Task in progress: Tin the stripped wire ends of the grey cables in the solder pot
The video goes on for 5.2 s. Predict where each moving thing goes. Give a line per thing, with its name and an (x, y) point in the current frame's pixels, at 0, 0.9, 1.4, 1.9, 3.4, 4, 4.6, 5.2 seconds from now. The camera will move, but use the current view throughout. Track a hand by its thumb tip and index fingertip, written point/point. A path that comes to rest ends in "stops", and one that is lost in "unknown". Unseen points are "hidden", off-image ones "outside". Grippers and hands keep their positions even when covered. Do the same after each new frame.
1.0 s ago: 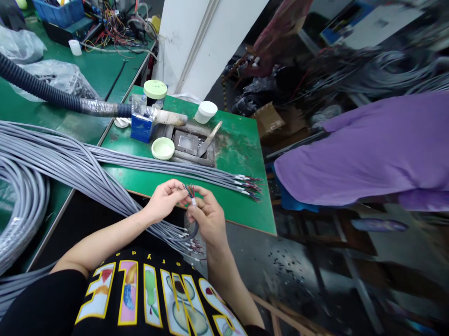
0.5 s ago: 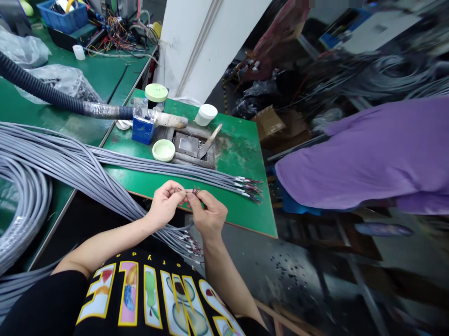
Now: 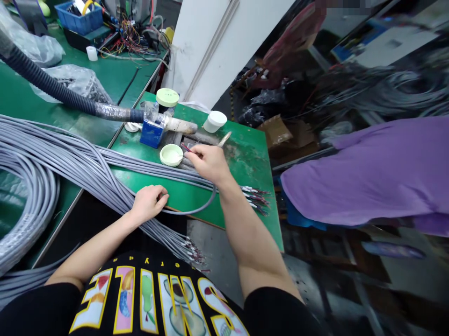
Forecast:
grey cable with stripped wire ends: (196, 211) (193, 205) (196, 201) (196, 201) (199, 235) (193, 232) (182, 232) (184, 231)
left hand: (166, 195)/(166, 197) (168, 196)/(166, 199) (167, 194)/(165, 198) (168, 195)/(165, 199) (197, 197)/(195, 196) (200, 210)/(201, 212) (185, 203)/(189, 209) (186, 208)/(189, 212)
right hand: (185, 154)/(188, 163) (179, 148)/(180, 151) (204, 149)/(203, 153) (203, 151)/(201, 154) (204, 197)/(197, 183) (207, 199)/(201, 193) (194, 189)/(193, 189) (189, 185)/(188, 189)

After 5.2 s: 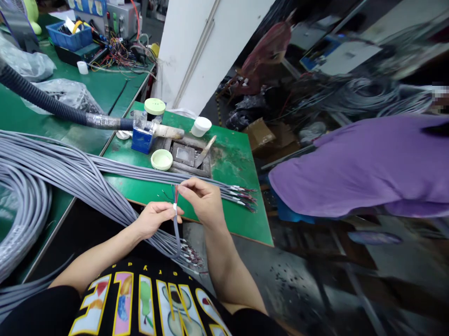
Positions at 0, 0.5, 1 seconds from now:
grey cable with stripped wire ends: (177, 232) (175, 227) (173, 220)
left hand: (177, 210)/(181, 214) (172, 204)/(176, 207) (166, 193)/(168, 195)
right hand: (179, 188)/(178, 192) (175, 186)/(175, 190) (178, 194)/(169, 193)

